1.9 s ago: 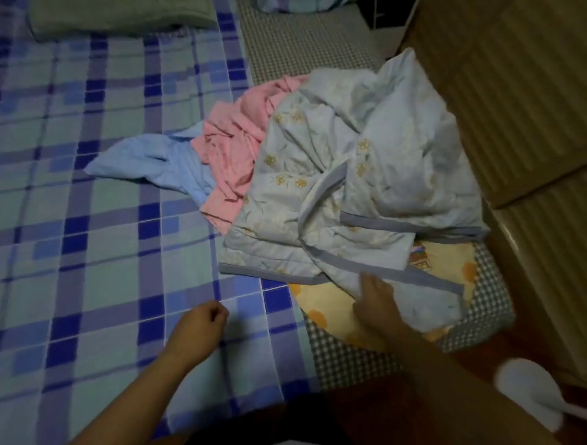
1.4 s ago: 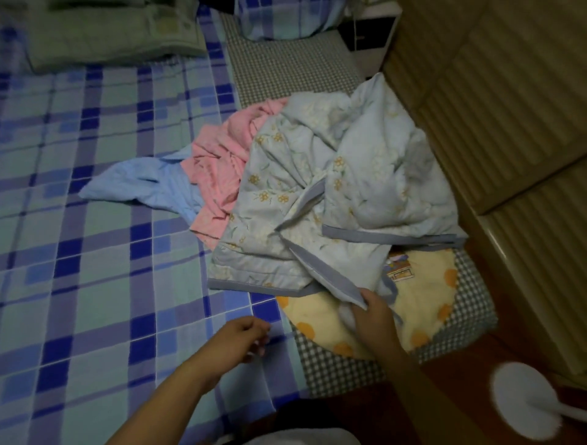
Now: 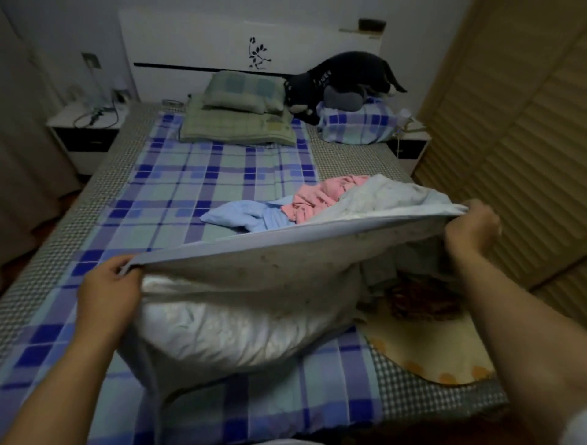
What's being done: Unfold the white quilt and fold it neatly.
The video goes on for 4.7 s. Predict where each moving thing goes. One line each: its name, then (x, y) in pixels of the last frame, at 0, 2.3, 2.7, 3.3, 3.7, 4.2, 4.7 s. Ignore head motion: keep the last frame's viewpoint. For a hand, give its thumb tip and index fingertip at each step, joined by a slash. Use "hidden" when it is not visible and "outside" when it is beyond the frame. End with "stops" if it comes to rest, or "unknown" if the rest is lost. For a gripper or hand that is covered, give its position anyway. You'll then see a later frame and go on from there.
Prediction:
white floral quilt with gray trim: (284, 284) (313, 306) (271, 288) (203, 226) (219, 231) (192, 171) (130, 167)
left hand: (142, 264)/(151, 264) outside (140, 355)/(142, 357) (154, 286)/(163, 295) (181, 199)/(191, 201) (234, 221)/(174, 190) (53, 132)/(102, 146)

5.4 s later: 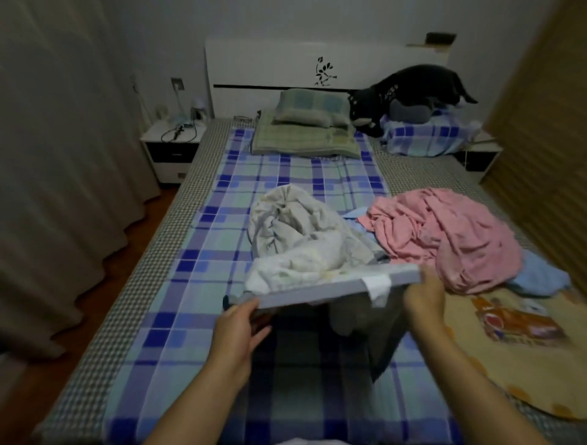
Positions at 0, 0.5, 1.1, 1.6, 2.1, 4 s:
white floral quilt with gray trim: (316, 261) (344, 249) (345, 269) (308, 253) (323, 299) outside
left hand: (257, 300)/(261, 293) (381, 310)/(336, 269) (334, 177)/(312, 179) (185, 263)/(194, 260) (232, 350)/(223, 320) outside
right hand: (412, 269)/(402, 266) (405, 83)/(400, 101) (333, 74)/(338, 88) (438, 109)/(430, 113) (422, 363)/(410, 336) outside

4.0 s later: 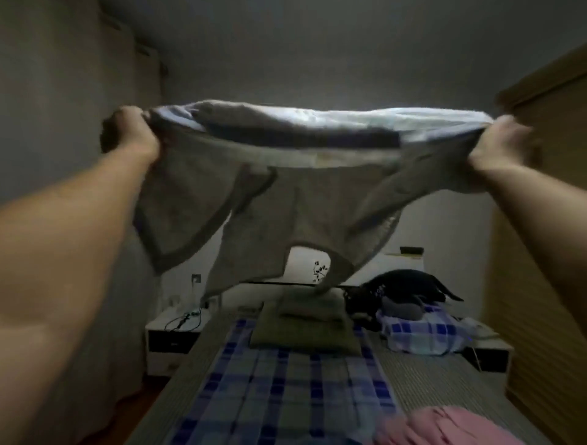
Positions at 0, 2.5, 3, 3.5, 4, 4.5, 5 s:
white floral quilt with gray trim: (303, 188) (309, 191) (365, 297) (365, 422) outside outside outside
left hand: (145, 122)/(141, 125) (241, 124)/(233, 122) (158, 313)/(159, 309) outside outside outside outside
right hand: (476, 152)/(492, 141) (491, 127)/(472, 132) (541, 322)/(540, 315) outside outside outside outside

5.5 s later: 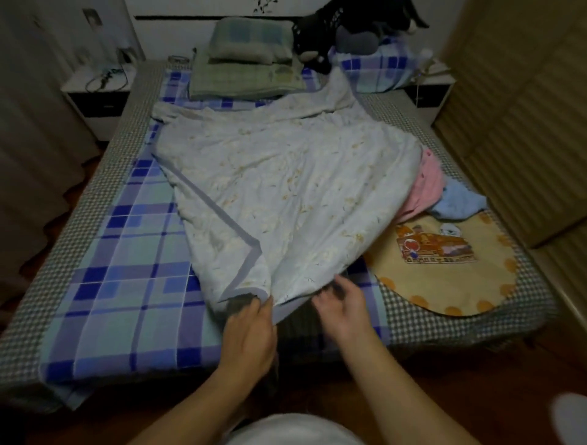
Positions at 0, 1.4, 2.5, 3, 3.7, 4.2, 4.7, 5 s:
white floral quilt with gray trim: (289, 188) (270, 210) (243, 218) (237, 214) (255, 203) (237, 175) (231, 176) (248, 165)
left hand: (273, 318)/(269, 291) (263, 319)/(244, 292) (255, 317)/(267, 320) (248, 313)/(263, 327) (261, 298)/(255, 258) (251, 264)/(257, 248) (308, 174)/(319, 170) (317, 149)/(346, 126)
right hand: (325, 277)/(327, 268) (302, 280)/(300, 272) (273, 328)/(262, 298) (260, 333)/(255, 298) (262, 331)/(264, 283) (275, 273)/(273, 268) (361, 135)/(364, 127) (410, 18)/(397, 17)

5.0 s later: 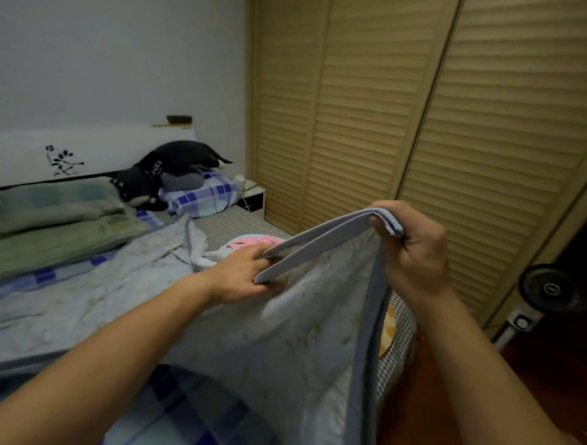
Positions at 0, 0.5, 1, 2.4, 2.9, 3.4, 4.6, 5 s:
white floral quilt with gray trim: (248, 330) (258, 312) (243, 297) (289, 297) (312, 271) (312, 254) (273, 345) (281, 338)
left hand: (281, 286)/(285, 259) (241, 270)/(233, 267) (182, 256)/(183, 270) (243, 309)/(239, 303) (256, 287)/(242, 280) (178, 240)/(186, 259) (296, 405)/(300, 414) (342, 363)/(335, 365)
right hand: (375, 214)/(365, 213) (414, 131)/(405, 132) (393, 120)/(392, 131) (392, 124)/(381, 127) (421, 83)/(415, 89) (405, 111)/(395, 116) (368, 286)/(377, 297) (344, 379)/(331, 380)

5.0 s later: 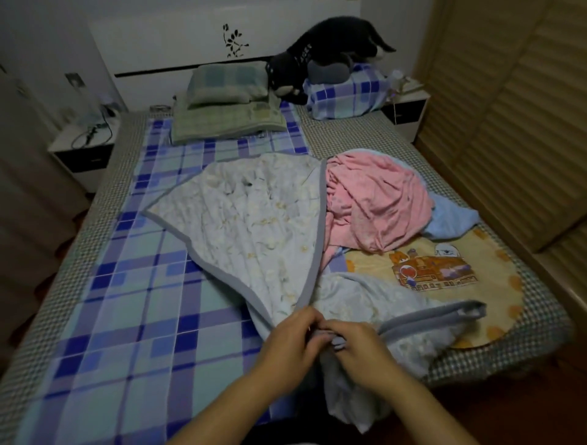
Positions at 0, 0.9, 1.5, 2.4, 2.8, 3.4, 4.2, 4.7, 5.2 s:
white floral quilt with gray trim: (280, 271) (350, 133) (331, 218) (342, 205) (349, 200) (355, 171) (375, 178) (350, 201) (281, 327)
left hand: (331, 333)/(324, 329) (347, 90)/(370, 54) (376, 197)/(390, 194) (380, 184)/(361, 184) (328, 219)/(325, 225) (347, 187)/(345, 178) (306, 192)/(315, 195) (225, 190)/(227, 195) (181, 309)/(178, 313)
right hand: (326, 347)/(312, 339) outside outside outside outside outside outside outside (404, 260)/(405, 261)

